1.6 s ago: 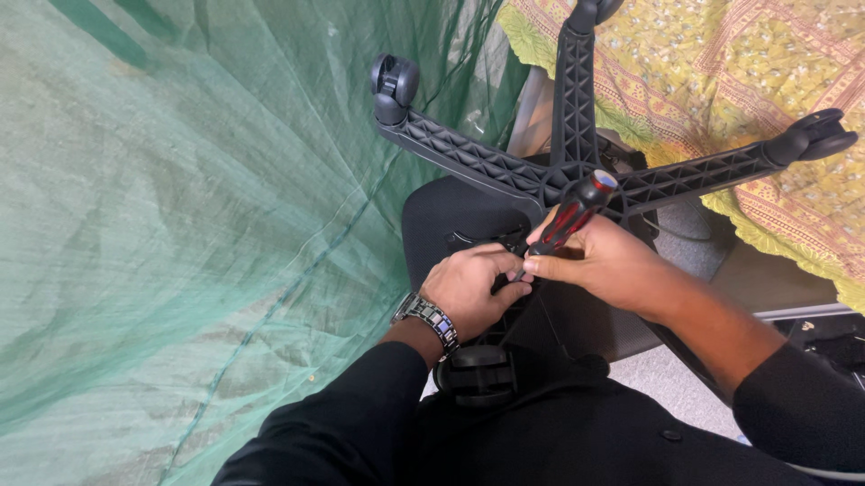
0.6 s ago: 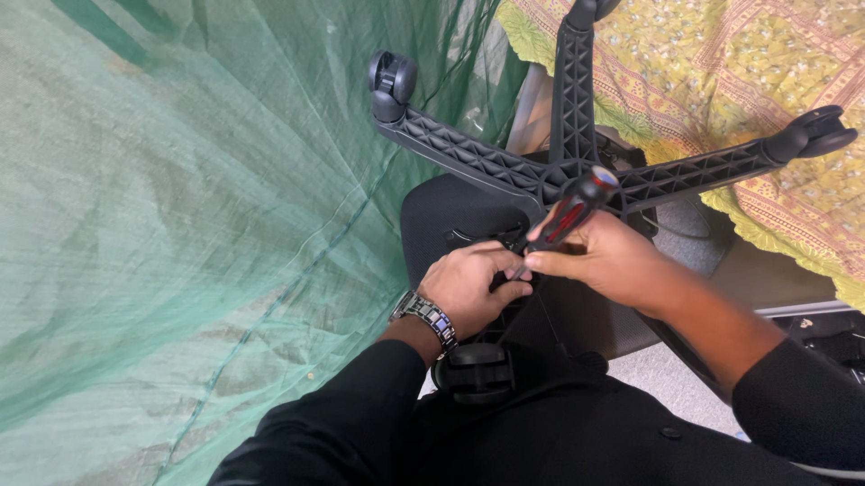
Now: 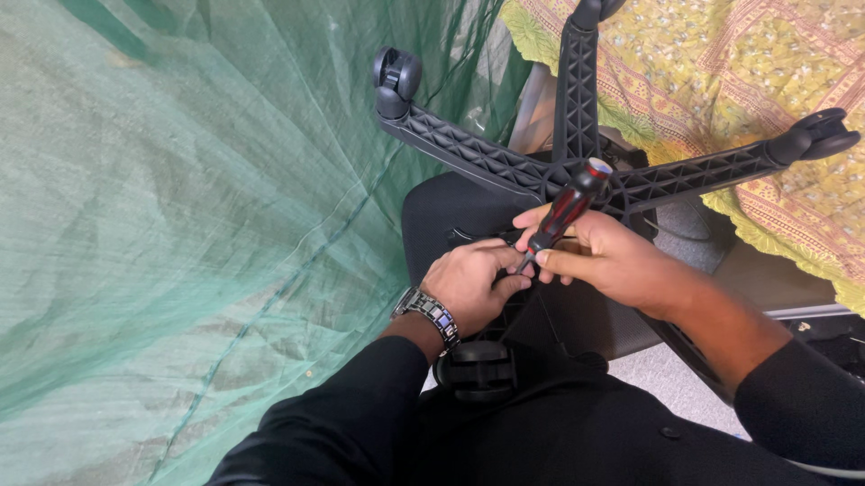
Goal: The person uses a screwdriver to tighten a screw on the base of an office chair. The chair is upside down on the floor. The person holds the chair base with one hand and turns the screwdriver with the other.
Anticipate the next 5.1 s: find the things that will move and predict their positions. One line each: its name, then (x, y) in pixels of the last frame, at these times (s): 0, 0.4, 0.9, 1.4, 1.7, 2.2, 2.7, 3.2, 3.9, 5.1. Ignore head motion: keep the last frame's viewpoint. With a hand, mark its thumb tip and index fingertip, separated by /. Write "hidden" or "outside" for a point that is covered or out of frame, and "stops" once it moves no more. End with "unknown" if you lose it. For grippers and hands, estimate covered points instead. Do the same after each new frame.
left hand: (529, 284)/(526, 271) (529, 286)/(524, 273) (530, 288)/(523, 277) (530, 287)/(521, 275) (529, 287)/(527, 272) (525, 287)/(520, 274) (529, 290)/(523, 279) (530, 287)/(521, 277) (528, 287)/(523, 275) (526, 287)/(509, 277)
right hand: (538, 258)/(519, 234) (540, 258)/(521, 239) (534, 258)/(528, 243) (537, 266)/(521, 238) (537, 263)/(522, 243) (545, 264)/(527, 236) (535, 261)/(526, 244) (535, 260)/(529, 239) (536, 260)/(526, 241) (533, 267)/(534, 250)

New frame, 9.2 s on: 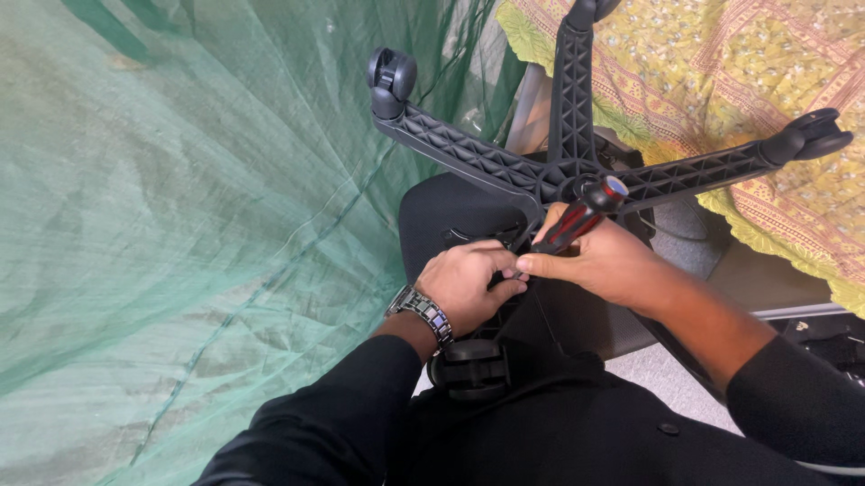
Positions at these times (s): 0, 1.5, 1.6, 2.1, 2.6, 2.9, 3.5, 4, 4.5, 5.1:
right hand: (531, 265)/(542, 248) (523, 264)/(527, 250) (537, 266)/(524, 245) (536, 264)/(521, 247) (528, 263)/(524, 251) (539, 270)/(519, 244) (524, 262)/(535, 249) (521, 262)/(535, 252) (527, 264)/(523, 250) (541, 266)/(522, 245)

